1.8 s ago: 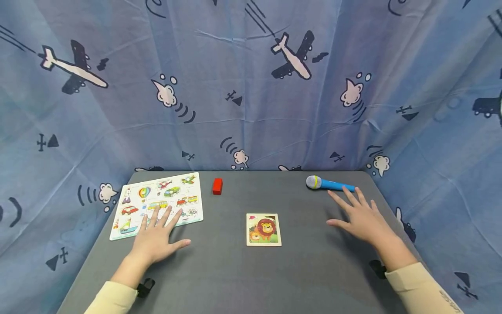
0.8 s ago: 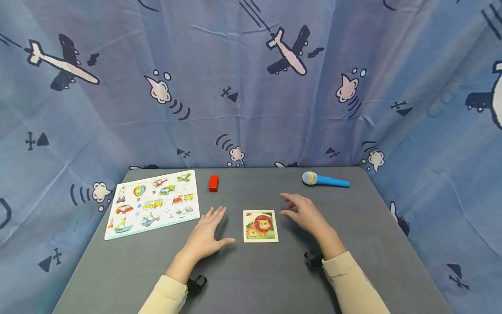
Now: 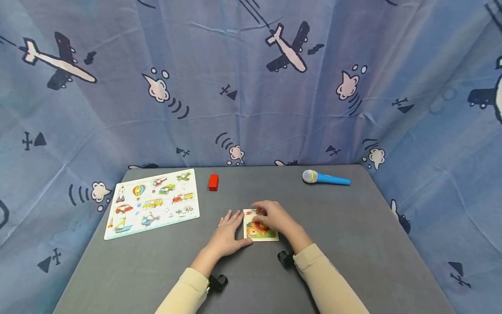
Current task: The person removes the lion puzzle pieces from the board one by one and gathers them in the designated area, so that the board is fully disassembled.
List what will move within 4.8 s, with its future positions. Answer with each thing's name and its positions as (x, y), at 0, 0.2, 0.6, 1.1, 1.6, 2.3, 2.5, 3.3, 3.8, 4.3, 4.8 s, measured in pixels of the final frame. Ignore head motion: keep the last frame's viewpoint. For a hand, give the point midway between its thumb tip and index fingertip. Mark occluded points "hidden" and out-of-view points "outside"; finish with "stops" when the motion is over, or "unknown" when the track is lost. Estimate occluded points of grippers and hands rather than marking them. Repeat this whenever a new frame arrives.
cream jigsaw piece with red logo: (249, 214) (249, 214) (249, 214) (251, 214) (250, 213) (260, 204) (270, 200) (297, 196) (298, 200) stops
right hand: (260, 212) (257, 214) (256, 215) (255, 217) (254, 216) (266, 201) (276, 196) (304, 191) (305, 196) (300, 184) (285, 186)

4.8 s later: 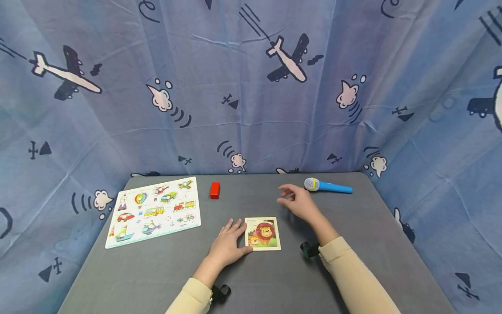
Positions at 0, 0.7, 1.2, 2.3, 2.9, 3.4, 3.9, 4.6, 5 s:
cream jigsaw piece with brown mane: (263, 224) (263, 224) (263, 224) (261, 223) (266, 210) (294, 201) (311, 204) stops
right hand: (286, 194) (268, 211) (263, 223) (265, 224) (273, 208) (302, 198) (319, 200) (321, 201) (318, 195)

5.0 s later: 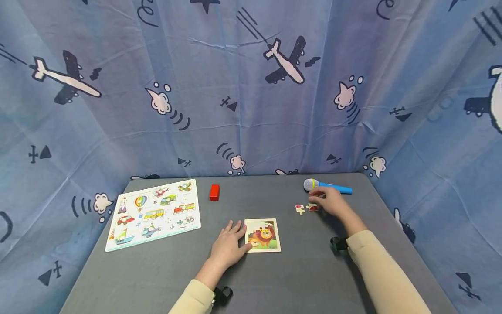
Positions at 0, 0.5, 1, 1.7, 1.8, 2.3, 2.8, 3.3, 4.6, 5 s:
jigsaw corner piece with leaves and mane: (271, 226) (271, 226) (271, 226) (271, 226) (271, 226) (270, 223) (271, 223) (271, 223) (319, 204) (326, 205)
right hand: (317, 196) (302, 199) (286, 209) (273, 222) (273, 223) (273, 226) (273, 227) (274, 226) (324, 198) (333, 199)

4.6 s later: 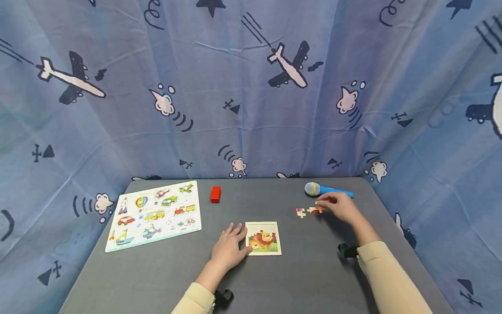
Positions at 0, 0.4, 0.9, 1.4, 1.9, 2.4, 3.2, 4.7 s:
right hand: (325, 201) (334, 202) (334, 207) (331, 204) (314, 204) (295, 212) (268, 224) (259, 234)

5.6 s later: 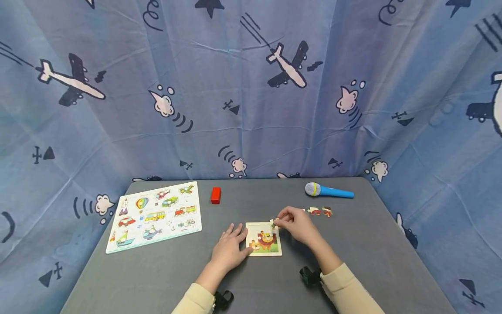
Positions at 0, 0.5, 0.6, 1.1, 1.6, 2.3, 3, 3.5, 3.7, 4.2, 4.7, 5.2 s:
jigsaw edge piece with cub's ear: (275, 223) (296, 225) (300, 226) (304, 227) stops
brown and orange jigsaw piece: (264, 239) (264, 239) (264, 239) (264, 239) (264, 239) (264, 239) (264, 239) (264, 235) (264, 234) (263, 232) (271, 224) (292, 222)
right hand: (284, 220) (305, 221) (309, 221) (314, 223) (306, 218) (282, 224) (271, 233) (270, 235) (270, 234) (269, 231) (278, 223) (298, 217)

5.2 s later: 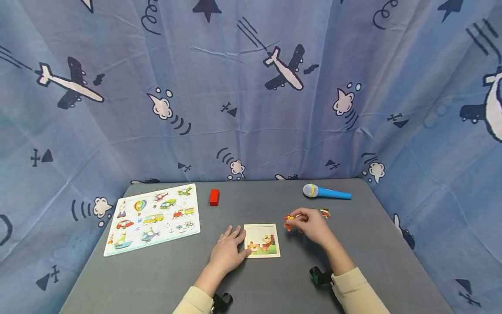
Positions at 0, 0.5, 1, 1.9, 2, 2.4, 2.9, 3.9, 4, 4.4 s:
brown and orange jigsaw piece: (290, 223) (310, 223) (314, 226) hidden hidden hidden (315, 227) stops
right hand: (296, 219) (317, 218) (323, 221) (310, 217) (307, 217) (291, 224) (278, 233) (275, 239) (275, 238) (276, 235)

